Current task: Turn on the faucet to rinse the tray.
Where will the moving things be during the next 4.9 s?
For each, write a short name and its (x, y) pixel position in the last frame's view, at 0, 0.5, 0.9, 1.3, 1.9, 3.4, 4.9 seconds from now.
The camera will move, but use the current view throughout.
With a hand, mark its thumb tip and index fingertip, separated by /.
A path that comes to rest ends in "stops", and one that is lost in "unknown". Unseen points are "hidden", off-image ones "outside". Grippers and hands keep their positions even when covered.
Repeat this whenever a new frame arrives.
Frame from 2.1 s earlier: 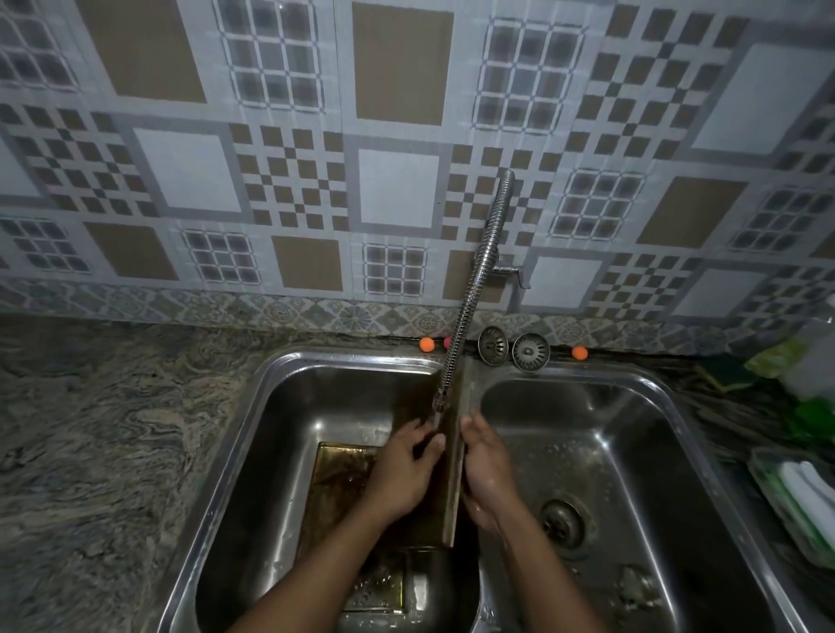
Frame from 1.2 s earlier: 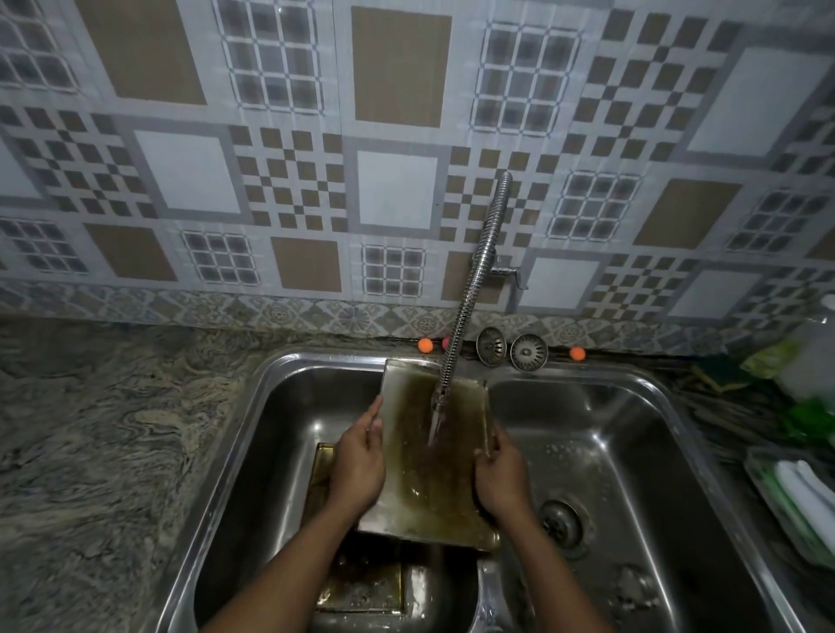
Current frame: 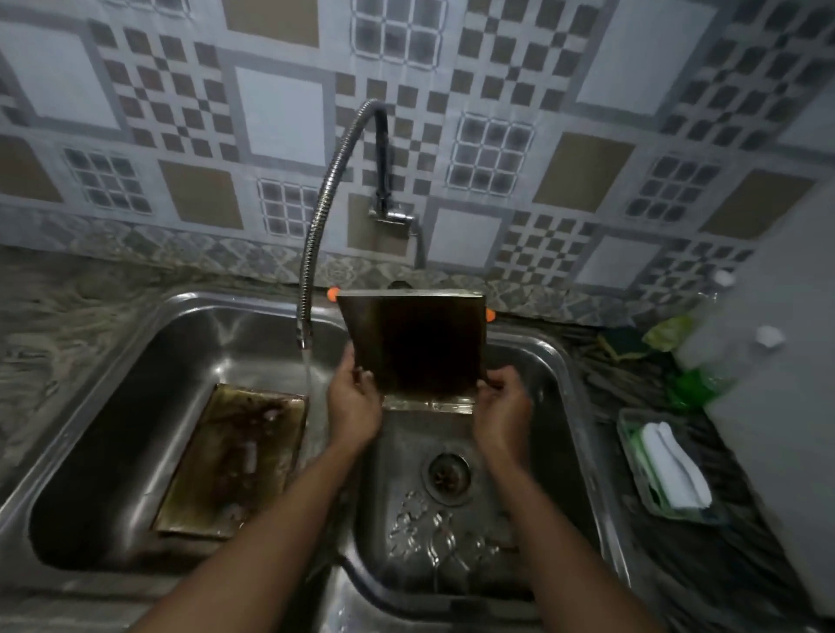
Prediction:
stained rectangular metal tray: (417, 350) (469, 408) (468, 430) (470, 441) (465, 448) stops
stained rectangular metal tray: (237, 459) (237, 459) (237, 459) (237, 459) (237, 459) (239, 445) (333, 409)
left hand: (365, 370)/(354, 337) (426, 422)/(430, 395) (438, 444)/(428, 423) (457, 441)/(450, 435) (266, 405)/(275, 408) (187, 424)/(190, 431) (277, 391)/(289, 356)
right hand: (484, 390)/(480, 379) (509, 436)/(508, 428) (505, 458)/(502, 452) (514, 446)/(508, 437) (300, 396)/(299, 408) (297, 451)/(300, 439) (387, 414)/(379, 398)

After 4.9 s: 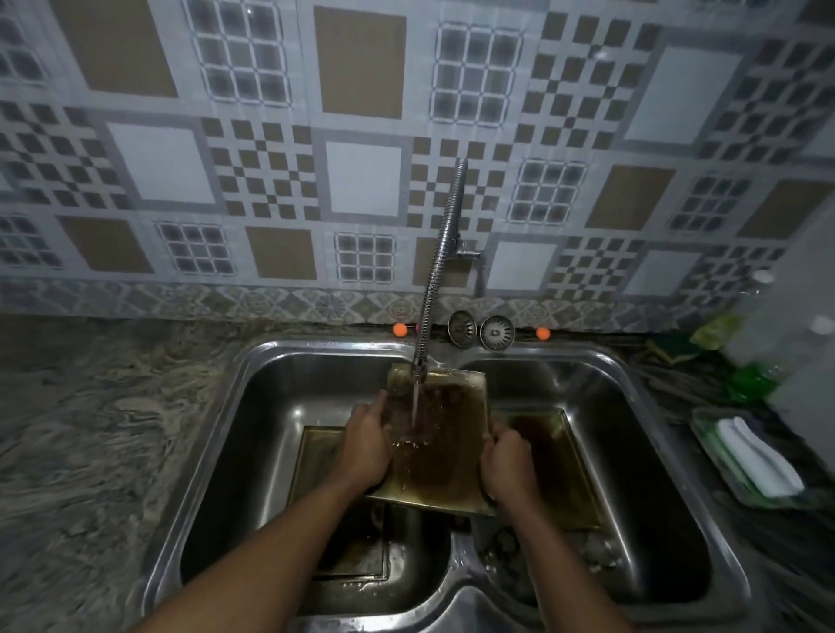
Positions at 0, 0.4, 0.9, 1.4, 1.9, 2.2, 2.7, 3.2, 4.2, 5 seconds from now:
stained rectangular metal tray: (434, 437) (414, 427) (421, 420) (422, 401) (408, 369) (388, 396) (426, 437) (445, 454) (445, 397) (421, 437)
left hand: (385, 426)/(388, 392) (362, 409)/(365, 382) (365, 410)/(366, 387) (375, 416)/(369, 391) (410, 374)/(422, 367) (378, 395)/(378, 380) (411, 433)/(388, 404) (414, 420)/(405, 445) (402, 398)/(404, 391) (387, 412)/(382, 383)
right hand: (491, 436)/(478, 422) (443, 443)/(447, 409) (379, 393)/(385, 361) (466, 408)/(473, 361) (418, 419)/(420, 379) (402, 434)/(394, 406) (443, 430)/(459, 395) (469, 432)/(476, 408) (435, 412)/(445, 384) (400, 380)/(411, 350)

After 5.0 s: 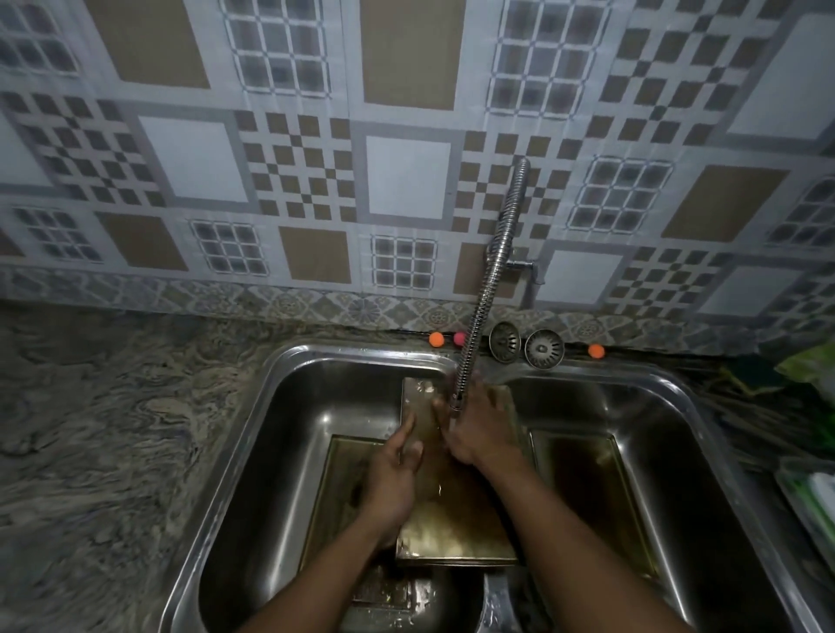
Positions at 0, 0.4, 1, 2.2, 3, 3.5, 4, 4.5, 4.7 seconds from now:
stained rectangular metal tray: (457, 472) (473, 486) (406, 440) (618, 446) (597, 495) stops
stained rectangular metal tray: (344, 502) (344, 502) (344, 502) (344, 502) (344, 502) (344, 502) (344, 502) (362, 483) (361, 478)
left hand: (420, 440)/(415, 406) (436, 452)/(428, 418) (401, 429)/(369, 395) (571, 438)/(586, 417) (561, 506)/(561, 489) (554, 477)/(535, 451) (419, 468)/(419, 467) (336, 506)/(332, 508) (334, 497)/(327, 500)
right hand: (436, 404)/(449, 369) (463, 404)/(471, 379) (442, 428)/(453, 394) (663, 483)/(665, 449) unknown

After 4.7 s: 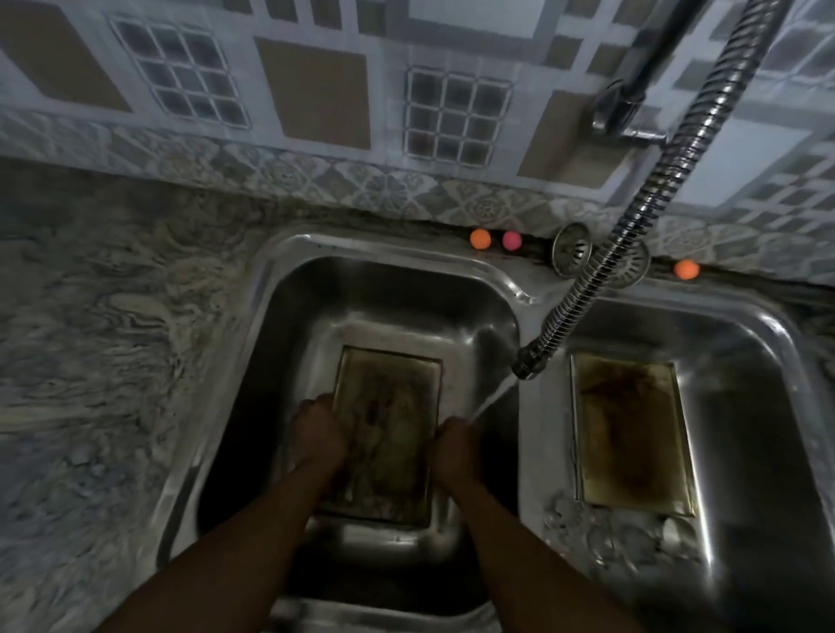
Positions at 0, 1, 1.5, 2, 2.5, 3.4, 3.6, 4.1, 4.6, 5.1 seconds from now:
stained rectangular metal tray: (384, 433) (475, 434) (520, 469) (526, 441) (532, 442) (521, 359) (511, 357) (546, 398) (526, 405) (501, 379)
left hand: (347, 416)/(339, 416) (403, 384)/(416, 360) (466, 430)/(472, 396) (471, 412)/(479, 377) (466, 398)/(480, 358) (442, 368)/(437, 323) (442, 366)/(445, 321) (464, 379)/(478, 347) (462, 387)/(448, 355) (503, 384)/(497, 322)
right hand: (439, 438)/(436, 439) (550, 451)/(542, 461) (585, 447)/(579, 422) (501, 376)/(528, 330) (488, 381)/(482, 331) (557, 442)/(562, 385) (545, 393)/(566, 338) (500, 355)/(504, 300) (605, 407)/(592, 371) (485, 464)/(484, 390)

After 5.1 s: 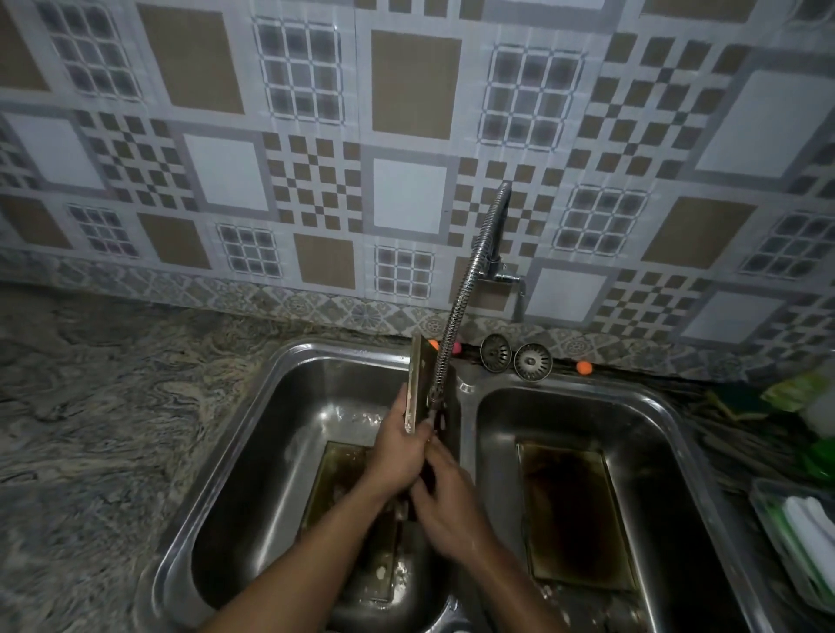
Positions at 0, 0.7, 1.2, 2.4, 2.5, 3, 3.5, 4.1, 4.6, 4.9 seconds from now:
stained rectangular metal tray: (420, 411) (419, 456) (473, 490) (428, 460) (426, 454) (421, 445) (476, 439) (579, 432) (573, 510) (574, 511)
left hand: (426, 421)/(422, 381) (395, 431)/(400, 403) (430, 431)/(435, 413) (410, 433)/(396, 405) (434, 424)/(426, 408) (395, 418)/(401, 381) (427, 438)/(426, 405) (514, 447)/(517, 420) (559, 517)/(564, 492) (541, 524)/(552, 502)
right hand: (409, 469)/(410, 420) (429, 435)/(449, 405) (445, 412)/(453, 382) (463, 425)/(455, 410) (449, 426)/(446, 406) (450, 430)/(449, 414) (536, 453)/(538, 421) (634, 467)/(644, 449) (622, 533)/(614, 531) (614, 517)/(609, 520)

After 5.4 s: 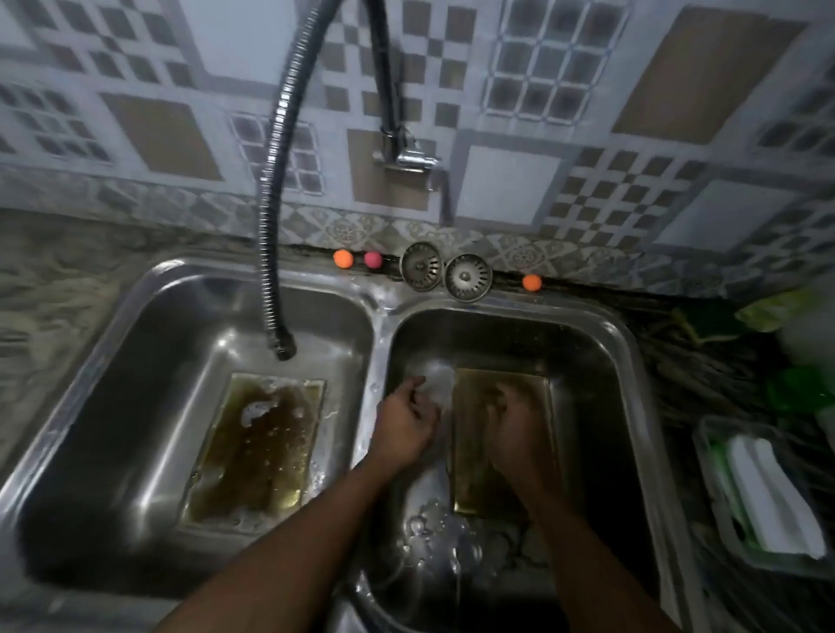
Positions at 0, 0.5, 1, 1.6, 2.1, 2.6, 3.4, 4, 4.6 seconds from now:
stained rectangular metal tray: (257, 452) (257, 452) (253, 449) (259, 410) (287, 412) (302, 435) (325, 426) (342, 381) (300, 358)
left hand: (432, 406)/(429, 385) (244, 411)/(250, 409) (199, 458)/(200, 453) (201, 408)/(204, 397) (210, 391)/(234, 364) (253, 411)/(268, 376) (266, 417)/(271, 380) (266, 380)/(284, 356) (245, 368)/(239, 343)
right hand: (492, 402)/(492, 397) (305, 401)/(294, 410) (299, 462)/(304, 459) (295, 429)/(300, 437) (330, 456)/(326, 455) (371, 440)/(365, 456) (277, 384)/(287, 357) (275, 390)/(277, 341) (308, 376)/(322, 326)

